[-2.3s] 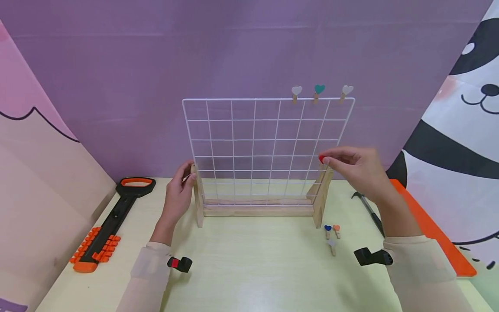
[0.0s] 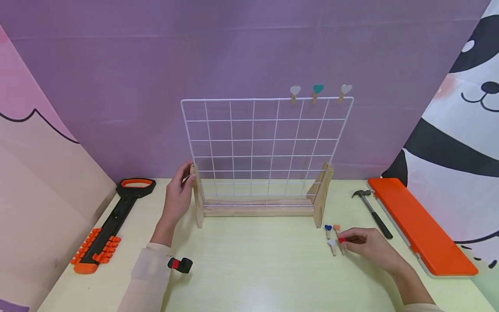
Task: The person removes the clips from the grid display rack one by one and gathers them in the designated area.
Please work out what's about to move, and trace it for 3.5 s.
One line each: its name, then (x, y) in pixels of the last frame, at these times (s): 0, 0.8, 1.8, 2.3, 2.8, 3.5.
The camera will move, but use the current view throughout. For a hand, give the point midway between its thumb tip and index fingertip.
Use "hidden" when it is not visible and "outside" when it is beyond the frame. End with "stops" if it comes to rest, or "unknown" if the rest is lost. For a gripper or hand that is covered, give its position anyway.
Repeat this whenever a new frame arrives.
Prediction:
right hand: (344, 238) (344, 239) (355, 189) (351, 151) (348, 123) (338, 83)

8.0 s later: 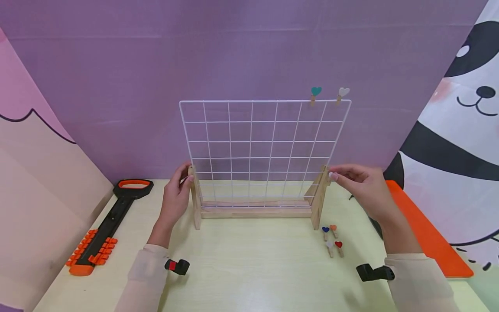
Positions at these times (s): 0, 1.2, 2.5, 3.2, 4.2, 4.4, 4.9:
white heart wooden clip: (331, 179) (345, 217) (344, 230) stops
right hand: (338, 174) (352, 210) (346, 225) (346, 224) (362, 169) (368, 151) (373, 110)

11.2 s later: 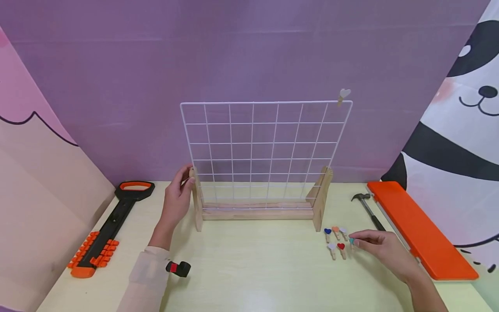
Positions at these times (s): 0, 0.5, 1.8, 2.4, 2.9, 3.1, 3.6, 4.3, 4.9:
right hand: (356, 236) (354, 242) (367, 219) (367, 164) (368, 117) (366, 104) (356, 93) (348, 96) (353, 89)

